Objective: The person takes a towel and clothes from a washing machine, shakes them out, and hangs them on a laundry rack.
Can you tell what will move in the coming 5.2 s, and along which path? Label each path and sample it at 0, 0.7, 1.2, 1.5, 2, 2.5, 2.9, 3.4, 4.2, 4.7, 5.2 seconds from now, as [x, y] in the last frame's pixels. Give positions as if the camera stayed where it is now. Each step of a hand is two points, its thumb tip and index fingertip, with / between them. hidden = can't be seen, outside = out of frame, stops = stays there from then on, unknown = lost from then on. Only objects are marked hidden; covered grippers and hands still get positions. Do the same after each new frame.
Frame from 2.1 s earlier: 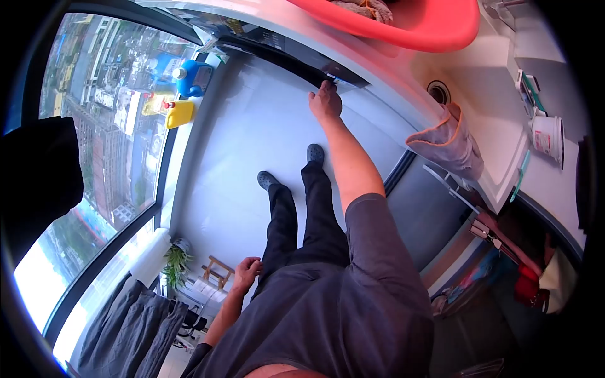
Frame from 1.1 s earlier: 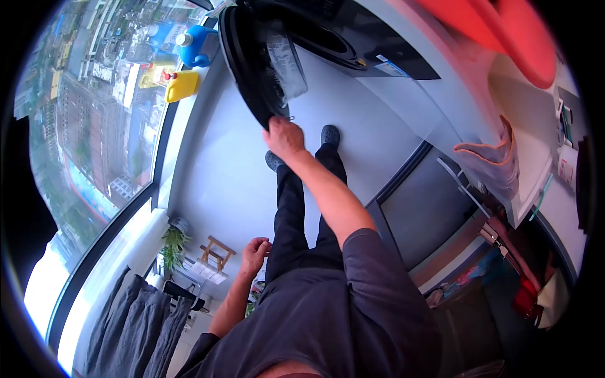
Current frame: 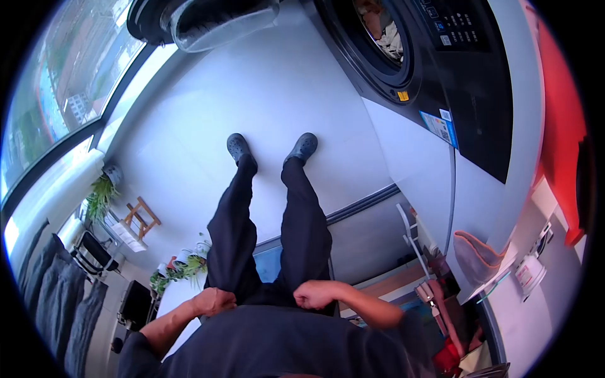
pink multicolor striped cloth: hidden hidden hidden hidden [381, 21] [381, 21] [401, 20] [363, 45] [271, 87] [286, 102] [260, 180]
gray, cream and peach striped cloth: [383, 33] [383, 33] [383, 33] [393, 33] [384, 45] [369, 54] [359, 34] stops
left hand: [235, 306]/[232, 304] [281, 130]/[282, 124] [268, 131]/[273, 117] [261, 136]/[266, 121] [263, 142]/[269, 129] [269, 139]/[276, 126] unknown
right hand: [304, 306]/[303, 306] [300, 92]/[304, 91] [303, 35]/[308, 31] [389, 8]/[412, 6] [350, 42]/[359, 47] [324, 63]/[335, 66] [392, 16]/[401, 19] [354, 68]/[357, 66] [289, 86]/[296, 76] [272, 113]/[277, 103] [287, 279]/[283, 272]

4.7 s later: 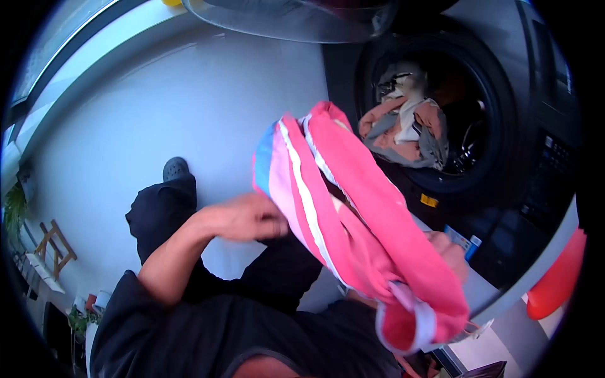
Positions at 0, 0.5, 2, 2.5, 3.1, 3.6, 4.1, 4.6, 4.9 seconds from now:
pink multicolor striped cloth: [354, 217] [323, 340] hidden hidden hidden hidden hidden hidden hidden
left hand: [286, 231]/[285, 226] [275, 271]/[328, 256] unknown
right hand: [385, 270]/[394, 253] outside unknown

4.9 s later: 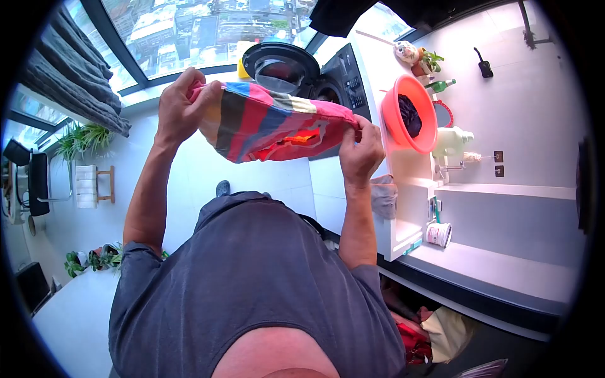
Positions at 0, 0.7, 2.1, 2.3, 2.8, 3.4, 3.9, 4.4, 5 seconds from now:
pink multicolor striped cloth: [274, 123] [276, 140] [241, 169] [252, 171] [275, 157] [251, 163] [277, 146] [356, 149] [336, 155]
left hand: [220, 84]/[206, 88] [225, 144]/[221, 124] [244, 168]/[245, 146] [252, 163]/[254, 145] [271, 149]/[272, 139] [260, 140]/[261, 134] [230, 144]/[232, 133] [269, 149]/[276, 153] [237, 149]/[245, 140]
right hand: [351, 123]/[357, 118] [358, 122]/[361, 122] [264, 160]/[264, 151] [273, 156]/[275, 152] [311, 136]/[312, 134] [283, 136]/[289, 126] [405, 105]/[411, 92] unknown

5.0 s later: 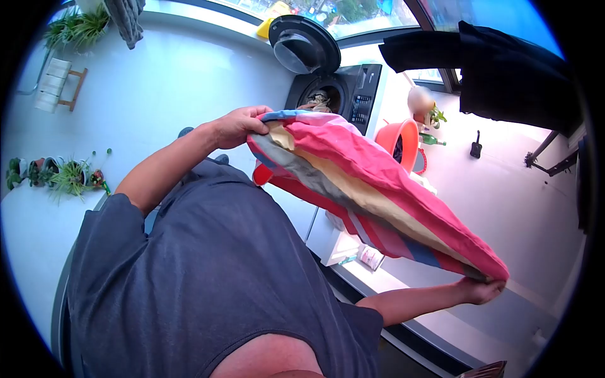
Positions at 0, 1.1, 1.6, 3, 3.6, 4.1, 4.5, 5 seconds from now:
pink multicolor striped cloth: [369, 187] [322, 159] [384, 182] [377, 153] [322, 135] [264, 115] [266, 109] [277, 118]
left hand: [269, 128]/[276, 121] [268, 60]/[280, 67] [256, 58]/[253, 55] [356, 174]/[360, 170] [310, 152]/[320, 136] [288, 140]/[293, 123] [292, 111]/[285, 108] [306, 121]/[296, 111]
right hand: [504, 284]/[504, 273] [413, 217]/[409, 214] [489, 238]/[486, 231] [498, 175]/[489, 164] [413, 140]/[407, 138] [311, 133]/[296, 137] [270, 143]/[286, 126] [273, 143]/[279, 132]

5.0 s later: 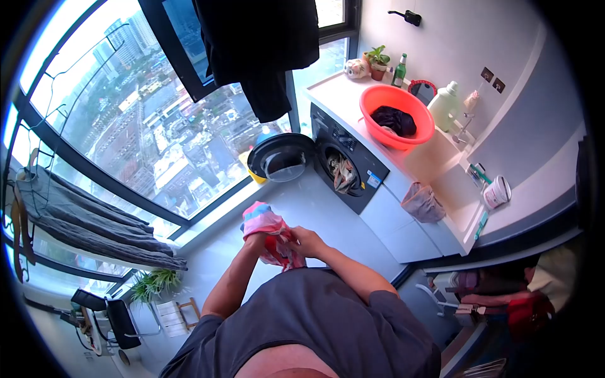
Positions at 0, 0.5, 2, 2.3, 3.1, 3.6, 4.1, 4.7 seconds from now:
pink multicolor striped cloth: [270, 234] [299, 244] [273, 245] [266, 247] [265, 221] [271, 207] [271, 226] [265, 231]
left hand: [279, 218]/[271, 220] [280, 249]/[286, 248] [220, 228]/[245, 226] [211, 238]/[236, 231] [198, 253]/[208, 253] [245, 243]/[248, 241] [207, 236]/[215, 229] [207, 237]/[213, 236]
right hand: [290, 246]/[288, 236] [299, 231]/[298, 229] [310, 235]/[311, 228] [302, 249]/[305, 236] [316, 150]/[320, 145] [319, 95]/[327, 88] [386, 152]/[396, 151] [365, 184]/[368, 179]

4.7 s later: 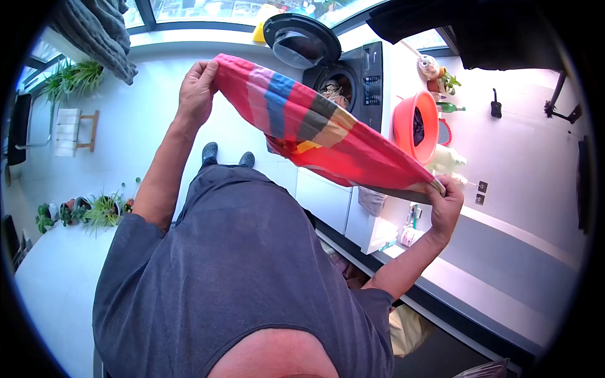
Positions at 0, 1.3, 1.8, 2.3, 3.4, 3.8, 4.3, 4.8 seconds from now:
pink multicolor striped cloth: [317, 128] [352, 122] [308, 129] [320, 167] [276, 159] [236, 170] [278, 150] [336, 148]
left hand: [214, 64]/[220, 68] [425, 124]/[418, 114] [409, 142]/[405, 129] [396, 211]/[377, 203] [280, 135]/[283, 127] [149, 161]/[148, 159] [167, 153]/[165, 152] [269, 122]/[269, 117]
right hand: [426, 184]/[432, 184] [293, 157]/[290, 145] [312, 109]/[327, 106] [326, 131]/[332, 129] [296, 146]/[294, 146] [282, 177]/[280, 182] [357, 164]/[353, 158] [386, 176]/[383, 169]

